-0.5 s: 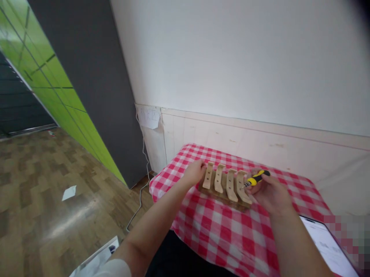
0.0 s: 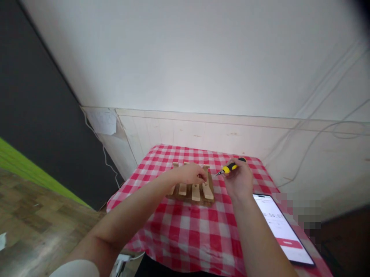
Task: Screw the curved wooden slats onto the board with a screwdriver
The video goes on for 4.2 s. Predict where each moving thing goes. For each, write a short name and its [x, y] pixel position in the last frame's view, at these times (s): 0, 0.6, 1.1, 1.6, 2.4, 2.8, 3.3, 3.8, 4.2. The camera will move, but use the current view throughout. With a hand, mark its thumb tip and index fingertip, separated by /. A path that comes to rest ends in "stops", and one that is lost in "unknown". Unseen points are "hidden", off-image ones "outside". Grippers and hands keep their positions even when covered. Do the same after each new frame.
yellow and black screwdriver: [230, 167] [231, 165] [230, 165] [223, 166] [217, 167] [217, 166] [215, 165] [211, 166] [215, 166]
right hand: [233, 159]/[234, 164] [235, 157]/[236, 162] [234, 157]/[236, 163] [221, 162]/[224, 165] [212, 164]/[217, 167] [212, 165]/[217, 167] [210, 164]/[209, 152] [208, 165]/[206, 153] [214, 162]/[210, 152]

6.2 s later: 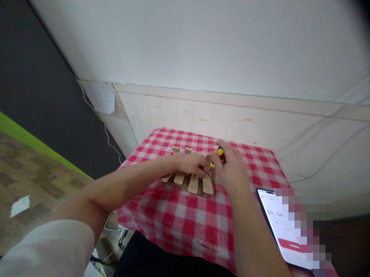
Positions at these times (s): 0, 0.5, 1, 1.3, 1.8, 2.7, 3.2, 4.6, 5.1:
yellow and black screwdriver: [218, 156] [215, 155] [216, 155] [215, 155] [218, 156] [211, 167] [191, 182] [217, 155] [216, 154]
right hand: [214, 153]/[214, 143] [208, 156]/[211, 145] [209, 155]/[214, 147] [210, 159]/[212, 148] [216, 154]/[214, 143] [212, 161]/[208, 144] [206, 181]/[194, 179] [211, 154]/[215, 159] [210, 154]/[215, 160]

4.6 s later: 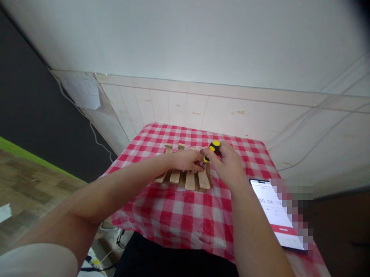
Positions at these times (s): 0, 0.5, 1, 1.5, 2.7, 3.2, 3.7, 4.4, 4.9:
yellow and black screwdriver: [212, 150] [211, 150] [209, 151] [209, 149] [197, 149] [208, 146] [211, 146] [204, 146] [209, 146]
right hand: [206, 150]/[210, 154] [205, 150]/[210, 155] [213, 151]/[205, 135] [204, 149]/[210, 140] [199, 157]/[195, 149] [202, 151]/[202, 150] [202, 149]/[206, 149] [204, 151]/[202, 147] [202, 151]/[204, 150]

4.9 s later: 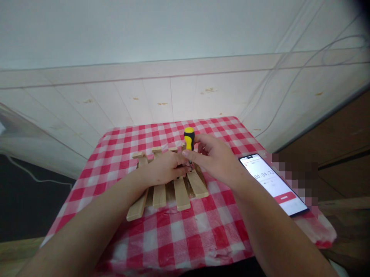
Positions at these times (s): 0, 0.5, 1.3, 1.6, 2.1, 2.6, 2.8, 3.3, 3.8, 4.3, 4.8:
yellow and black screwdriver: [190, 142] [185, 148] [193, 144] [189, 146] [189, 141] [191, 140] [191, 142] [188, 142] [186, 143] [192, 141] [198, 141]
right hand: [184, 152]/[186, 148] [182, 158]/[188, 153] [183, 152]/[192, 148] [179, 156]/[184, 153] [183, 153]/[188, 156] [182, 151]/[186, 151] [182, 153]/[184, 152] [186, 152]/[185, 153] [184, 152]/[185, 146] [184, 150]/[188, 143] [182, 150]/[191, 147]

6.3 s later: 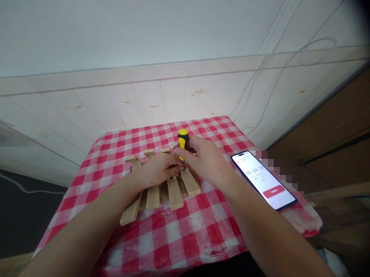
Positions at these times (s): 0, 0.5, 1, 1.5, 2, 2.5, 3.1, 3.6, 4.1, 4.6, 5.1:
left hand: [182, 169]/[182, 174] [182, 168]/[183, 173] [184, 169]/[185, 173] [184, 169]/[185, 170] [187, 165]/[182, 172] [187, 162]/[183, 154] [187, 161]/[182, 157] [187, 161]/[182, 159] [188, 162]/[184, 157] [188, 163]/[187, 159] [186, 160]/[184, 154]
right hand: [176, 149]/[183, 153] [176, 155]/[175, 154] [177, 156]/[183, 149] [175, 154]/[180, 154] [176, 153]/[182, 148] [176, 153]/[185, 146] [176, 150]/[180, 139] [178, 146]/[181, 137] [180, 147]/[181, 137] [179, 148]/[178, 138] [176, 149]/[176, 140]

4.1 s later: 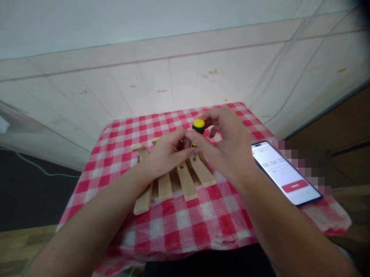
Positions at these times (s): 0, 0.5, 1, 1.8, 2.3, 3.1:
left hand: [200, 150]/[196, 145] [201, 150]/[199, 146] [199, 148]/[195, 141] [200, 152]/[201, 145] [198, 148]/[203, 131] [199, 152]/[195, 152]
right hand: [193, 132]/[194, 120] [193, 133]/[192, 121] [189, 134]/[188, 124] [192, 129]/[189, 131] [195, 130]/[192, 118] [192, 137]/[180, 121]

